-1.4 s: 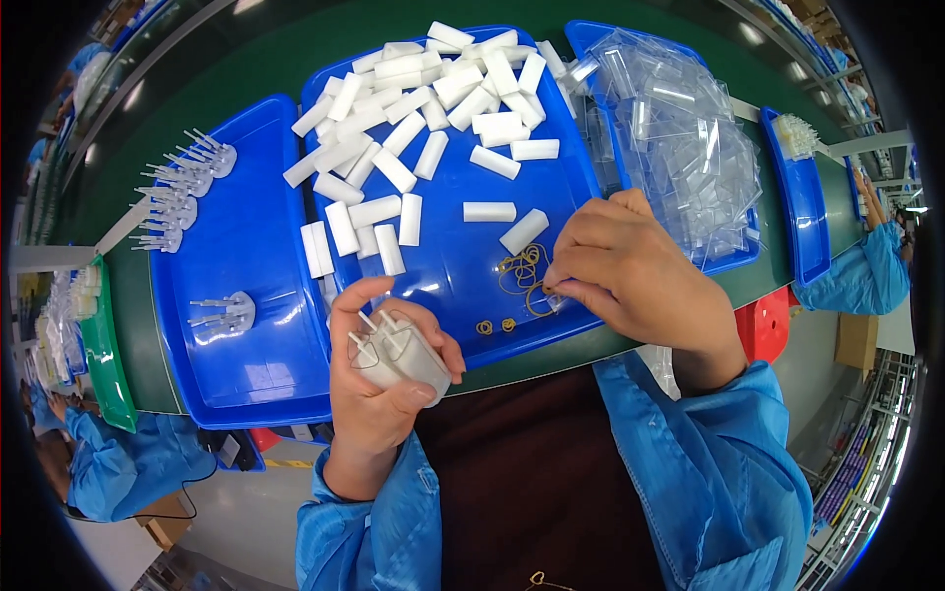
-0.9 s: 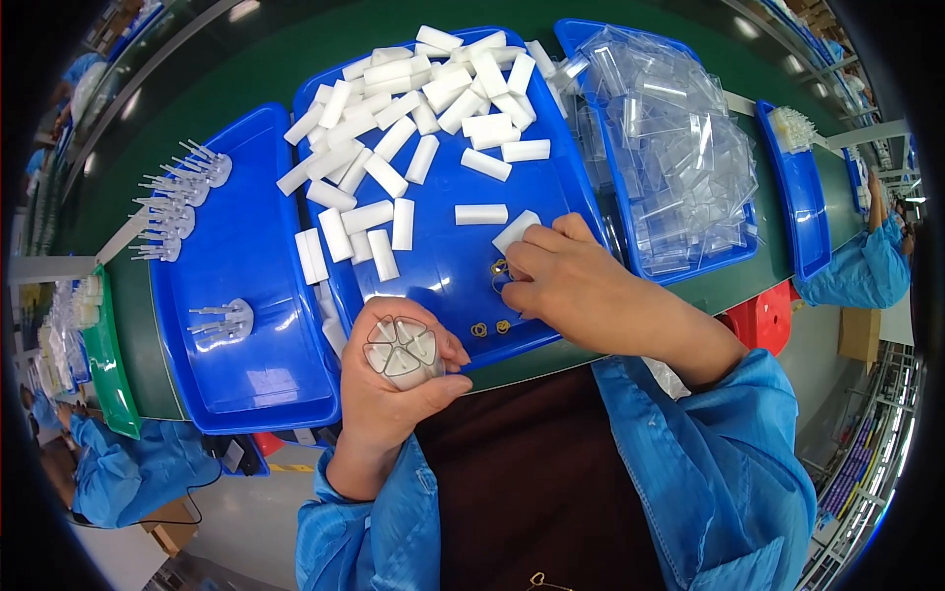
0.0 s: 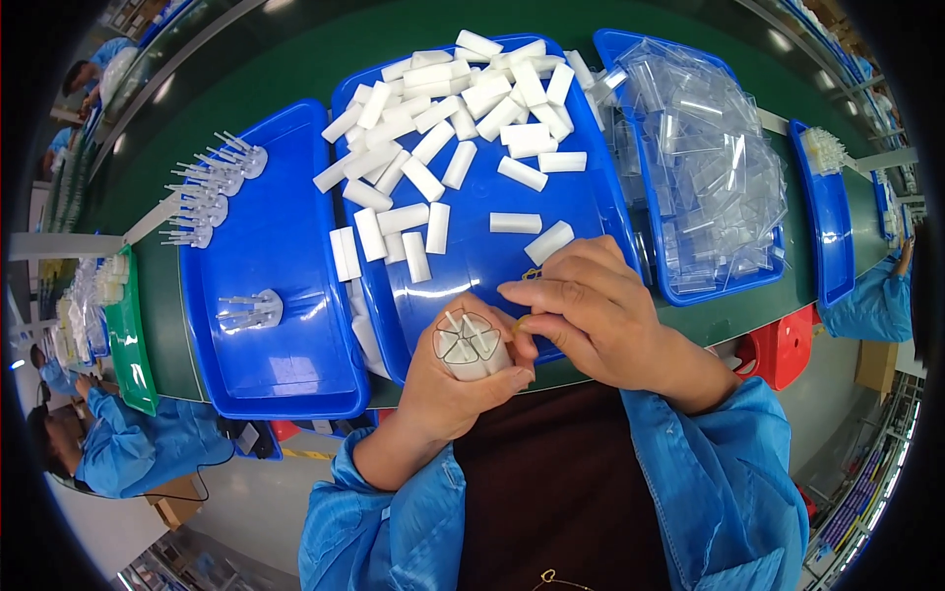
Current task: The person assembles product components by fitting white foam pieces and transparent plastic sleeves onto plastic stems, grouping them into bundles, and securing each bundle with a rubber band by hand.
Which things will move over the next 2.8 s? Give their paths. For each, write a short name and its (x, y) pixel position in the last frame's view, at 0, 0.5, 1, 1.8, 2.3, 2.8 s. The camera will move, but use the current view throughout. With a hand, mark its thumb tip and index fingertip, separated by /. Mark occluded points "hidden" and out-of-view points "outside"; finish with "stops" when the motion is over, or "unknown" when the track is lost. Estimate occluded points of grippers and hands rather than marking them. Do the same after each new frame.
bundle of white foam pieces in clear sleeves on plastic stems: (471, 344) (470, 369) (473, 323) (530, 326) (540, 337) (567, 335)
yellow rubber band: (526, 318) (585, 268) (496, 398) (551, 335) (507, 345) hidden
left hand: (531, 376)/(499, 333) (522, 421)/(503, 319) (525, 345)/(440, 224) (533, 338)/(503, 290) (565, 353)/(479, 232) (561, 358)/(490, 230)
right hand: (526, 328)/(518, 296) (672, 208)/(616, 249) (565, 478)/(548, 460) (528, 379)/(518, 294) (515, 380)/(518, 314) (523, 375)/(532, 342)

